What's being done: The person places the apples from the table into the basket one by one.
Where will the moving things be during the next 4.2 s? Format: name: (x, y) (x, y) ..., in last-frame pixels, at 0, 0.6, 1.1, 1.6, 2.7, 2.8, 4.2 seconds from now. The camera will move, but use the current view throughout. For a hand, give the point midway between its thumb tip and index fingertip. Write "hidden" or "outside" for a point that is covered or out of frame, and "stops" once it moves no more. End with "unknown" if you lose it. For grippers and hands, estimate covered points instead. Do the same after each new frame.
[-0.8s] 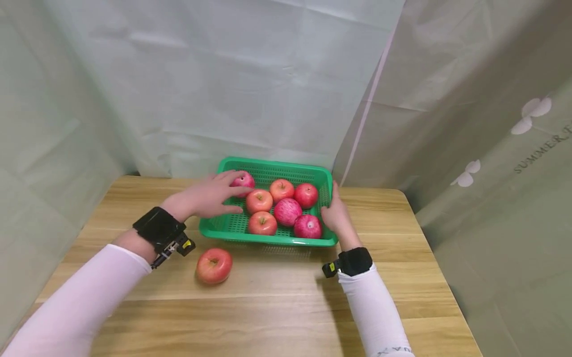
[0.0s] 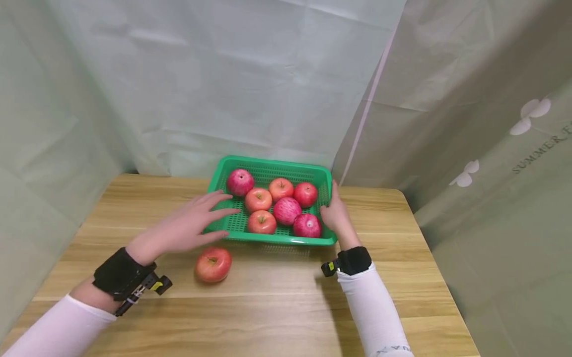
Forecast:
left hand: (223, 225) (205, 252) (211, 268) (214, 278) (222, 272) stops

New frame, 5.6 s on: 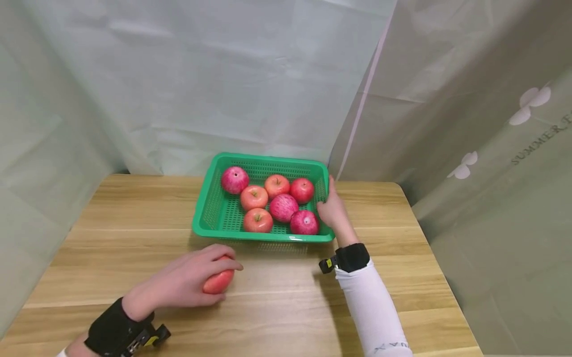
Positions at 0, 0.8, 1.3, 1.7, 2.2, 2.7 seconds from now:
red apple: (217, 275) (220, 238) (227, 219) (230, 211) (231, 213) (232, 217)
left hand: (222, 285) (229, 243) (233, 221) stops

